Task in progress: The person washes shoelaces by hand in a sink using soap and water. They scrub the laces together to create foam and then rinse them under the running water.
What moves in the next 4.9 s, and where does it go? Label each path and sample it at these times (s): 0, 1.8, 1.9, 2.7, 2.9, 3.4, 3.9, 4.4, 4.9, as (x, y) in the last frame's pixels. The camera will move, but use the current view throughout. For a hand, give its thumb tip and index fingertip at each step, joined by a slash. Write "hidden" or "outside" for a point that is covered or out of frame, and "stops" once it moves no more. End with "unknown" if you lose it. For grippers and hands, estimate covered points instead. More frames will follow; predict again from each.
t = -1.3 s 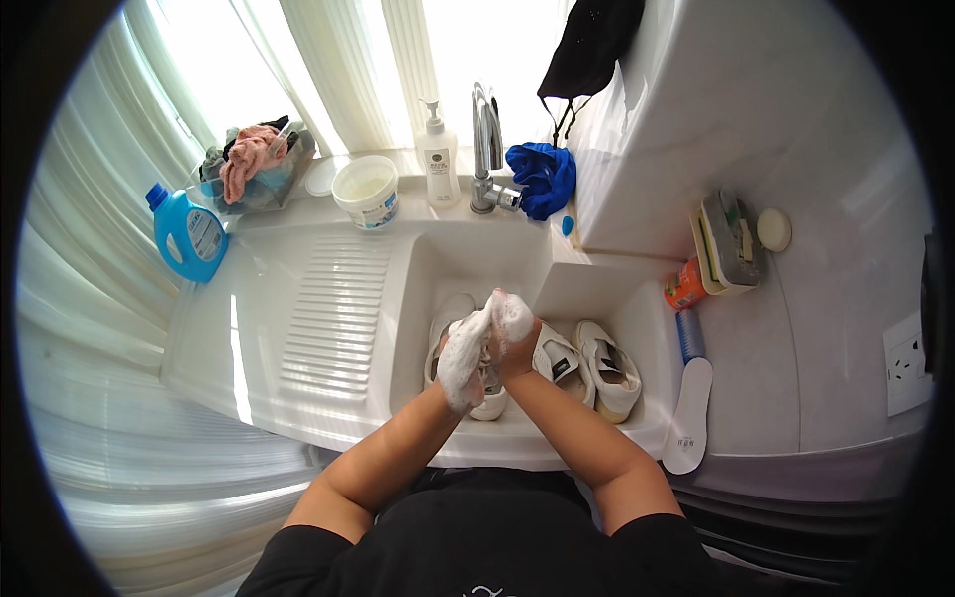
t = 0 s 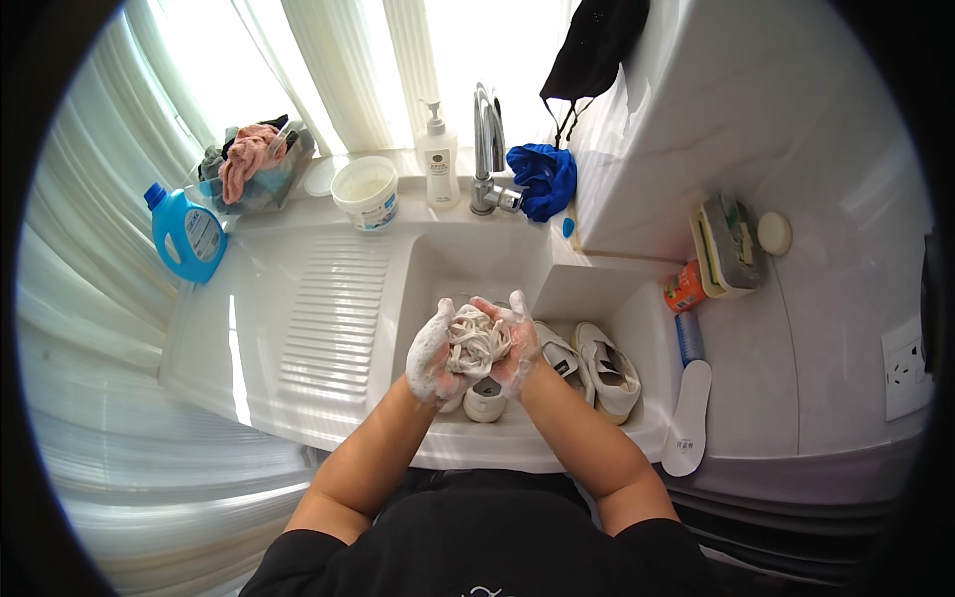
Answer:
left hand: (451, 302)/(481, 312) (457, 305)/(480, 311) (456, 309)/(473, 316) (467, 325)/(486, 324) (437, 306)/(470, 306) (455, 298)/(468, 308) (447, 321)/(467, 330) (456, 316)/(460, 322) (459, 316)/(466, 320)
right hand: (511, 292)/(478, 306) (462, 329)/(470, 324) (451, 341)/(457, 334) (491, 298)/(477, 302) (488, 306)/(473, 308) (497, 295)/(482, 304) (450, 347)/(454, 334) (447, 341)/(456, 340) (465, 324)/(471, 315)

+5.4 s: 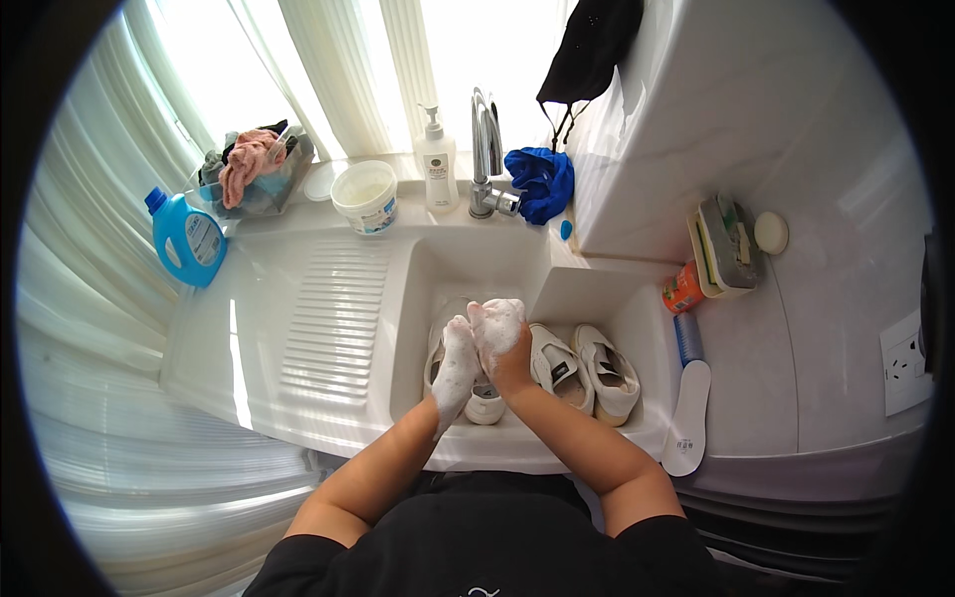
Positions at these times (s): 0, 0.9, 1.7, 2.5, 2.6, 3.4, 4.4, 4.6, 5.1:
bundle of white shoelaces: (477, 349) (461, 345) (450, 328) (471, 339) (474, 340) (463, 347) (462, 335) (473, 339) (490, 360)
left hand: (460, 322)/(489, 333) (450, 322)/(457, 324) (406, 286)/(430, 296) (451, 313)/(472, 316) (451, 314)/(466, 312) (434, 318)/(456, 304) (466, 319)/(476, 328) (461, 316)/(486, 326) (480, 322)/(498, 318)
right hand: (479, 311)/(480, 316) (444, 361)/(449, 343) (519, 284)/(504, 302) (497, 318)/(488, 316) (494, 322)/(488, 318) (481, 320)/(471, 322) (456, 344)/(464, 334) (465, 338)/(469, 327) (494, 301)/(487, 305)

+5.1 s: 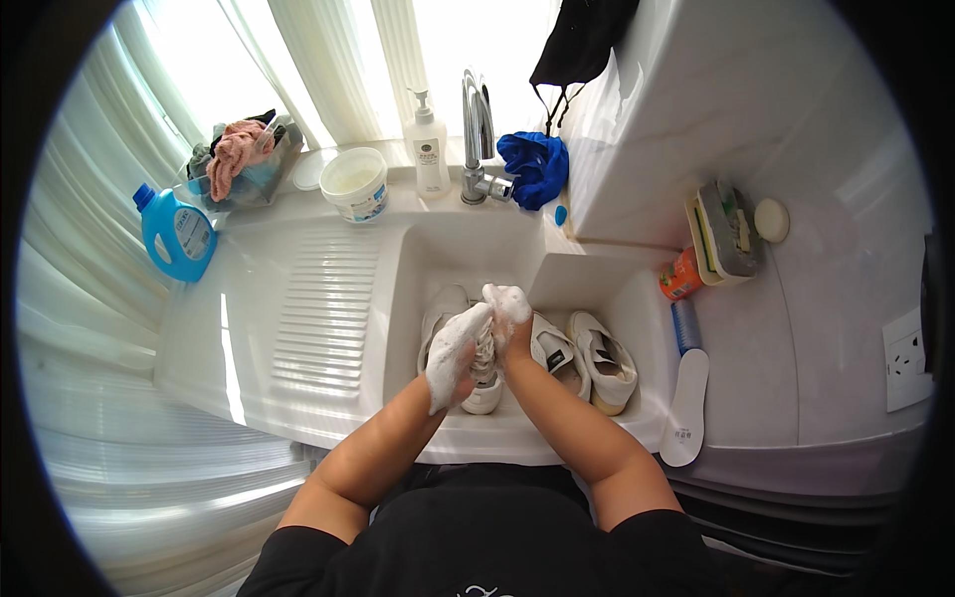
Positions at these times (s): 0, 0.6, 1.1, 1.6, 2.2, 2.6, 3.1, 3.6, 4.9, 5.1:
bundle of white shoelaces: (485, 349) (466, 334) (479, 341) (480, 343) (461, 314) (465, 320) (456, 335) (447, 331) (481, 315) (473, 320)
left hand: (474, 311)/(493, 306) (463, 306)/(485, 314) (484, 333)/(480, 326) (480, 314)/(478, 314) (436, 289)/(463, 302) (442, 294)/(454, 317) (464, 309)/(471, 319) (469, 309)/(467, 315) (494, 319)/(492, 314) (450, 296)/(460, 313)
right hand: (489, 289)/(481, 292) (459, 335)/(465, 327) (479, 306)/(489, 299) (464, 316)/(469, 314) (478, 308)/(485, 284) (485, 323)/(486, 297) (455, 334)/(469, 330) (452, 324)/(459, 314) (465, 302)/(479, 269) (484, 300)/(494, 276)

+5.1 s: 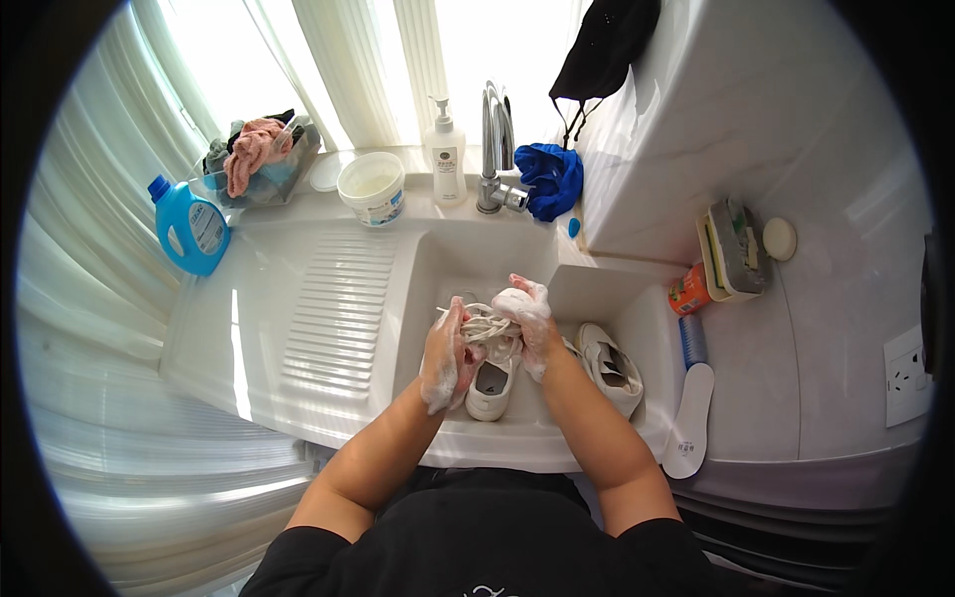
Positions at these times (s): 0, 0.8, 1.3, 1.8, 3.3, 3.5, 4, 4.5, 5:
bundle of white shoelaces: (486, 327) (492, 340) (485, 335) (483, 354) (479, 351) (463, 342) (472, 337) (482, 341) (493, 342)
left hand: (465, 303)/(474, 319) (482, 318)/(496, 327) (486, 318)/(485, 321) (483, 317)/(503, 332) (480, 350)/(494, 343) (475, 342)/(490, 343) (481, 328)/(496, 327) (434, 304)/(452, 320) (468, 330)/(470, 321)
right hand: (498, 308)/(508, 285) (483, 325)/(489, 322) (474, 340)/(481, 334) (474, 363)/(471, 361) (485, 315)/(485, 330) (474, 320)/(475, 335) (469, 314)/(469, 325) (528, 284)/(522, 305) (522, 308)/(510, 309)

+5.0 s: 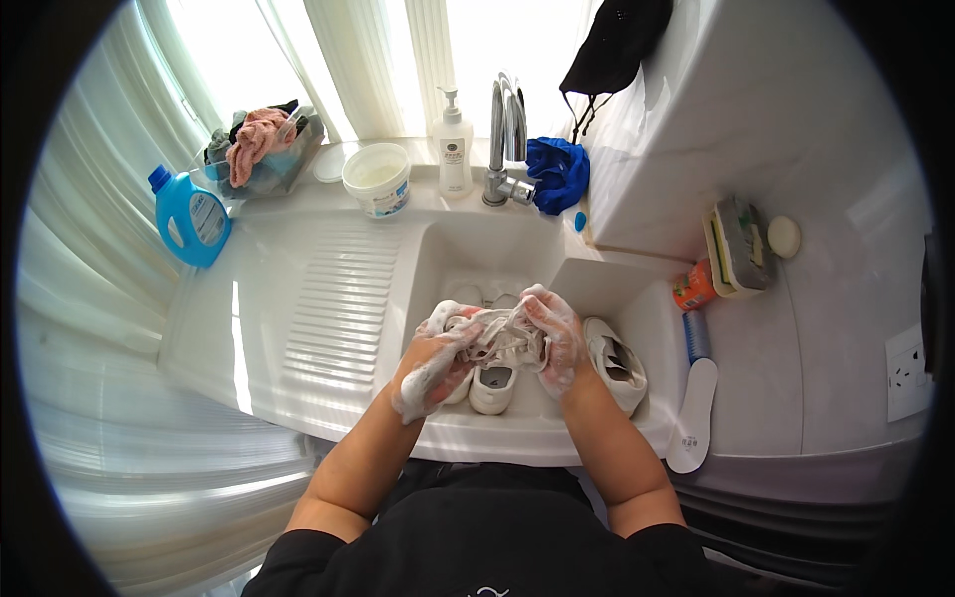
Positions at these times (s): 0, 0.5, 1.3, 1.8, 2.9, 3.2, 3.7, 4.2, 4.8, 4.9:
bundle of white shoelaces: (501, 334) (479, 334) (493, 333) (495, 332) (491, 336) (500, 337) (498, 333) (484, 338) (469, 304) (462, 307)
left hand: (477, 322)/(478, 313) (461, 303)/(470, 313) (475, 302)/(489, 311) (475, 298)/(494, 318) (461, 296)/(471, 316) (465, 313)/(496, 333) (495, 354)/(506, 329) (500, 355)/(514, 332) (446, 276)/(460, 299) (437, 266)/(453, 295)
right hand: (530, 300)/(518, 302) (490, 318)/(483, 328) (483, 312)/(484, 306) (482, 321)/(483, 314) (509, 303)/(496, 314) (538, 291)/(523, 321) (480, 327)/(485, 318) (491, 322)/(493, 310) (530, 288)/(518, 293) (525, 294)/(504, 308)

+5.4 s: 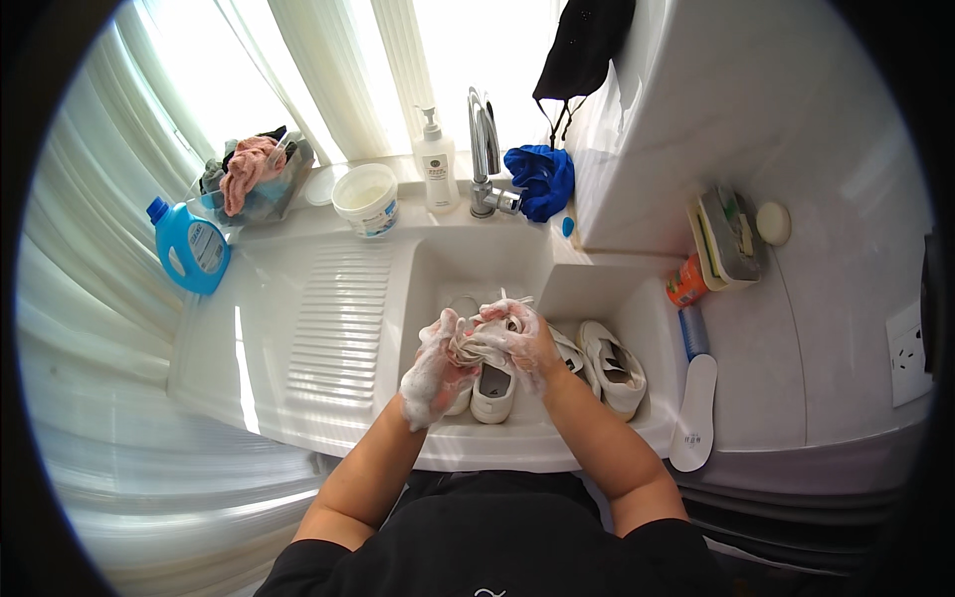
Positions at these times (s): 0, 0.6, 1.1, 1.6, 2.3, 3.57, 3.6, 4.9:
left hand: (447, 312)/(466, 318) (464, 330)/(486, 334) (501, 362)/(503, 338) (502, 358)/(486, 323) (506, 372)/(506, 343) (498, 375)/(502, 343) (494, 369)/(499, 341) (485, 322)/(479, 326)
right hand: (483, 336)/(484, 320) (465, 341)/(476, 332) (470, 331)/(477, 326) (525, 302)/(487, 308) (472, 340)/(479, 330) (481, 335)/(483, 326) (476, 340)/(479, 330) (501, 301)/(483, 316)

